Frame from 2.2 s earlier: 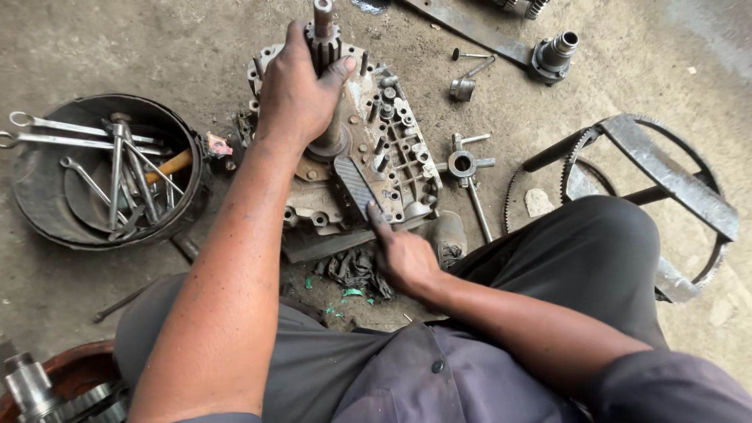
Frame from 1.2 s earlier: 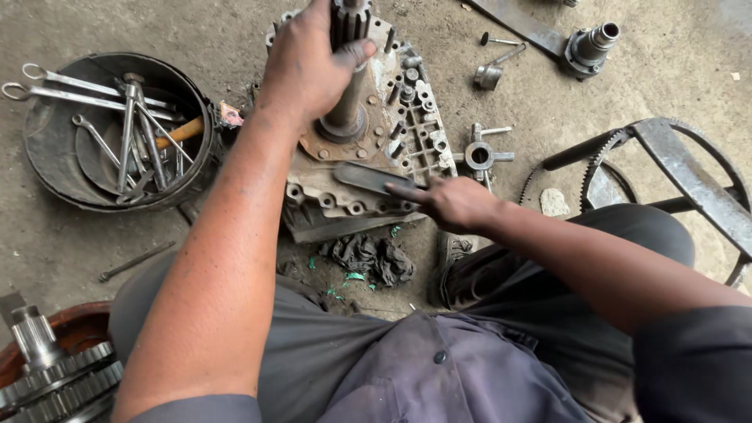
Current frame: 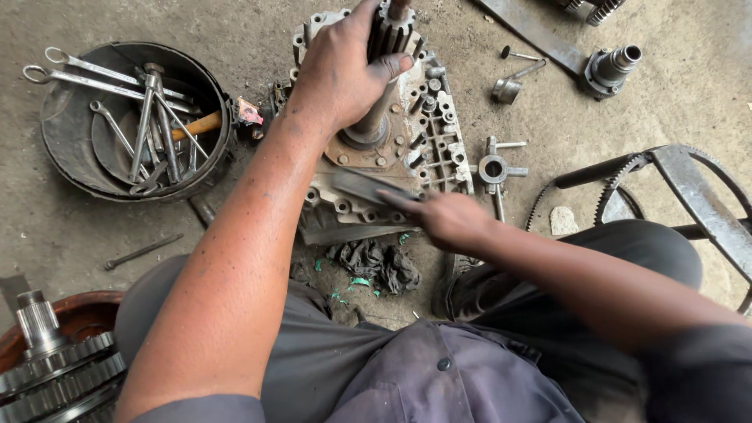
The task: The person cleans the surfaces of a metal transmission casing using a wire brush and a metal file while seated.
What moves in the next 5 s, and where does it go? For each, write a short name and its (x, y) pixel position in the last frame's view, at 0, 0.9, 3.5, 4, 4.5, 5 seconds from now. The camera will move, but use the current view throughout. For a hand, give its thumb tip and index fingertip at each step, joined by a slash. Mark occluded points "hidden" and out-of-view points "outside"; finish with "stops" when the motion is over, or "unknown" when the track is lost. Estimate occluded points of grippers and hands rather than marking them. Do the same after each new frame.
black-handled wire brush: (382, 194) (342, 187) (392, 220) (396, 223) (392, 224) (461, 194)
metal transmission casing with splined shaft: (374, 141) (378, 138) (379, 137) (385, 139) (387, 144) (398, 139)
left hand: (408, 60)/(387, 8) (410, 53)/(386, 2) (382, 37)/(363, 38) (383, 37)/(364, 40) (394, 47)/(380, 31) (395, 47)/(378, 14)
right hand: (424, 215)/(385, 192) (380, 210)/(360, 188) (445, 224)/(440, 219) (445, 222)/(442, 218) (442, 211)/(437, 208) (492, 187)/(501, 196)

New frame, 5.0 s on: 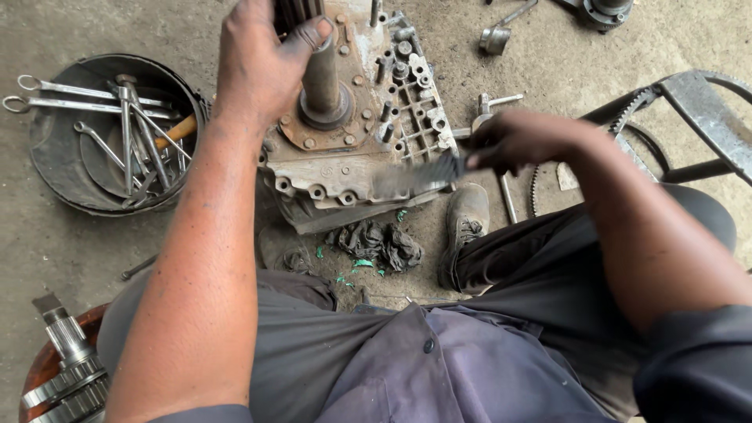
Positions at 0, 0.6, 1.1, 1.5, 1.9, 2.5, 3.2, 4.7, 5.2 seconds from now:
black-handled wire brush: (435, 173) (379, 163) (371, 164) (425, 149) (339, 166) (363, 170) (398, 174) (338, 201) (328, 201)
metal transmission casing with splined shaft: (349, 126) (344, 122) (339, 124) (338, 127) (335, 128) (327, 131) (327, 134) (326, 127) (324, 128)
left hand: (325, 27)/outside (337, 31)/outside (334, 32)/outside (334, 29)/outside (333, 31)/outside (334, 35)/outside (337, 35)/outside (332, 28)/outside (332, 25)/(309, 6)
right hand: (465, 162)/(478, 170) (402, 166)/(436, 167) (397, 168)/(441, 177) (435, 153)/(479, 161) (370, 170)/(417, 179) (382, 174)/(428, 185) (404, 175)/(447, 191) (361, 206)/(403, 206) (357, 200)/(400, 205)

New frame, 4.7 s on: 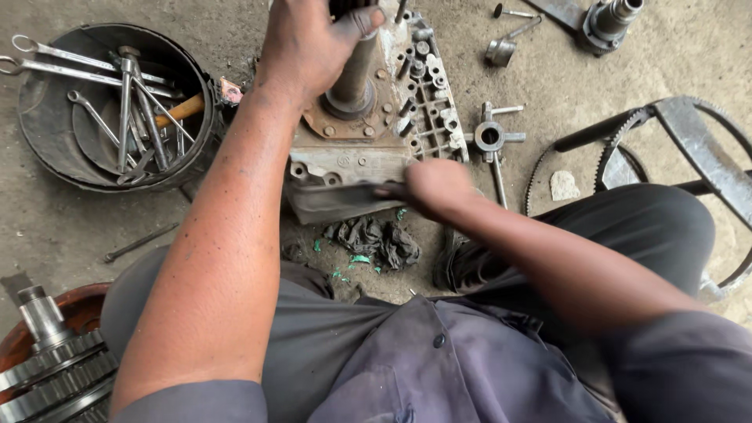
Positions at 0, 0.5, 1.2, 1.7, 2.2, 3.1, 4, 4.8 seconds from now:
black-handled wire brush: (358, 194) (349, 193) (428, 187) (430, 195) (439, 186) (421, 162) (383, 177) (421, 144)
metal transmission casing with splined shaft: (363, 118) (361, 118) (358, 125) (369, 119) (371, 116) (383, 114) (387, 108) (382, 113)
left hand: (382, 22)/outside (381, 18)/outside (375, 14)/(357, 1) (376, 19)/(358, 1) (376, 18)/(359, 1) (379, 20)/(359, 3) (379, 17)/(360, 5) (376, 12)/outside
right hand: (382, 199)/(421, 202) (378, 193)/(419, 201) (443, 184)/(484, 194) (446, 190)/(481, 186) (452, 171)/(479, 172) (440, 148)/(459, 151) (430, 153)/(451, 152) (440, 142)/(479, 154)

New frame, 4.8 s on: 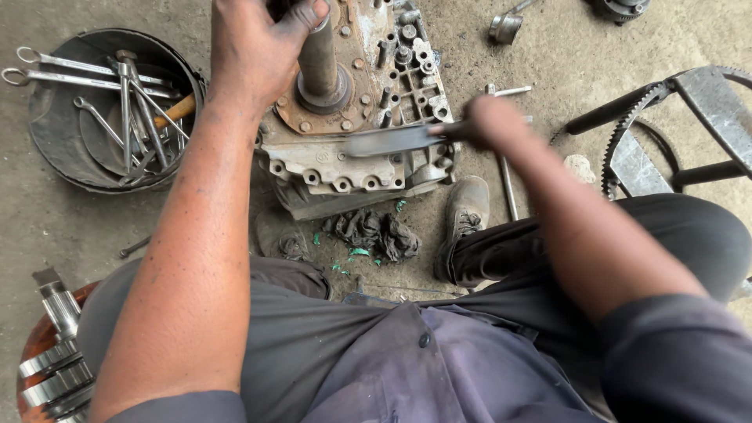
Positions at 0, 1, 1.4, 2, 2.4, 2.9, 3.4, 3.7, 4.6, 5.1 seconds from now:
black-handled wire brush: (408, 139) (397, 147) (429, 139) (430, 150) (349, 157) (331, 164) (315, 169) (403, 152) (425, 163) (364, 164)
metal transmission casing with splined shaft: (345, 112) (336, 113) (335, 115) (331, 120) (337, 119) (335, 118) (330, 118) stops
left hand: (326, 3)/outside (325, 14)/outside (326, 15)/outside (329, 17)/outside (327, 19)/outside (327, 16)/outside (327, 17)/outside (324, 14)/outside stops
right hand: (428, 136)/(470, 147) (422, 150)/(462, 157) (438, 140)/(477, 149) (432, 153)/(484, 162) (378, 164)/(420, 169) (365, 171)/(413, 172) (346, 176)/(389, 168) (418, 161)/(468, 165) (434, 169)/(485, 178) (380, 174)/(430, 180)

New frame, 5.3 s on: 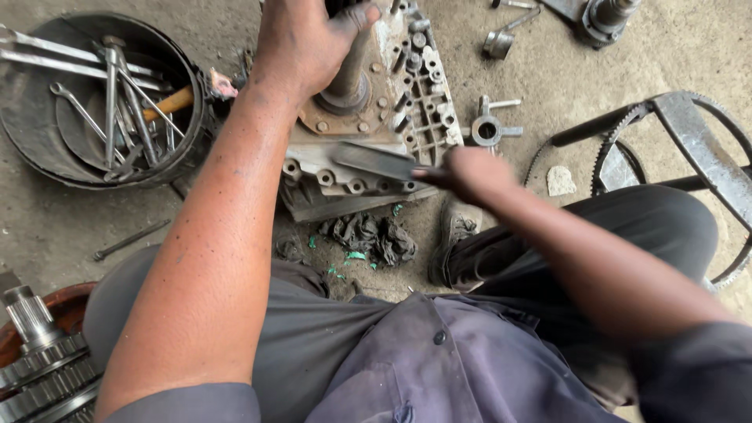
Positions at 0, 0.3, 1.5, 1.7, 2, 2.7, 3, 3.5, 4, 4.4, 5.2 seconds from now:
black-handled wire brush: (395, 167) (320, 149) (397, 157) (412, 160) (412, 168) (402, 187) (392, 194) (401, 176) (397, 170) (396, 169) (393, 158)
metal transmission casing with splined shaft: (358, 114) (361, 113) (361, 112) (363, 116) (363, 116) (361, 118) (364, 115) (379, 113) stops
right hand: (411, 177)/(459, 187) (343, 160)/(380, 163) (414, 166)/(456, 170) (438, 169)/(480, 183) (444, 178)/(459, 196) (413, 206)/(409, 226) (406, 213)/(407, 222) (398, 205)/(402, 208) (393, 203)/(396, 210) (388, 198)/(387, 207) (389, 194)/(391, 202)

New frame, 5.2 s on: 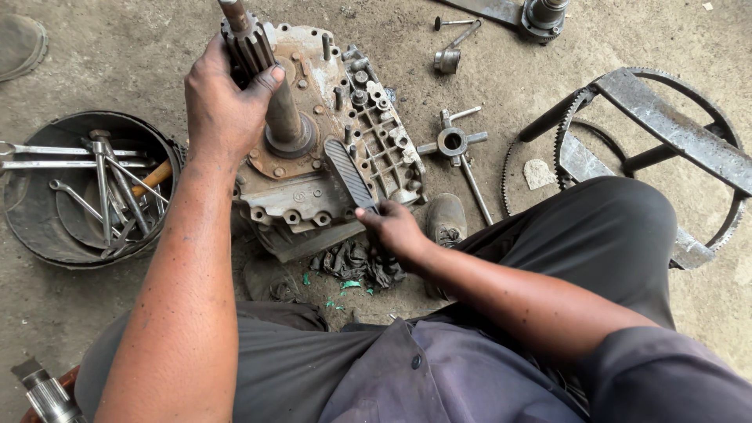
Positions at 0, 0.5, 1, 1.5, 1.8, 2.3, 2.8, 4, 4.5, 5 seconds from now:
black-handled wire brush: (355, 188) (356, 208) (360, 212) (356, 204) (351, 192) (353, 204) (359, 221) (406, 161) (369, 152) (363, 142)
left hand: (283, 71)/(257, 54) (282, 69)/(253, 52) (284, 72)/(255, 55) (282, 71)/(253, 52) (283, 72)/(254, 55) (283, 71)/(255, 56) (282, 74)/(252, 57) (284, 71)/(260, 56) (266, 4)/(254, 6) outside/(242, 30)
right hand: (357, 222)/(364, 229) (354, 232)/(361, 237) (357, 231)/(361, 238) (359, 224)/(358, 246) (355, 218)/(362, 246) (359, 221)/(361, 246) (360, 224)/(365, 255) (426, 154)/(455, 155) (377, 193)/(394, 150) (365, 180)/(380, 145)

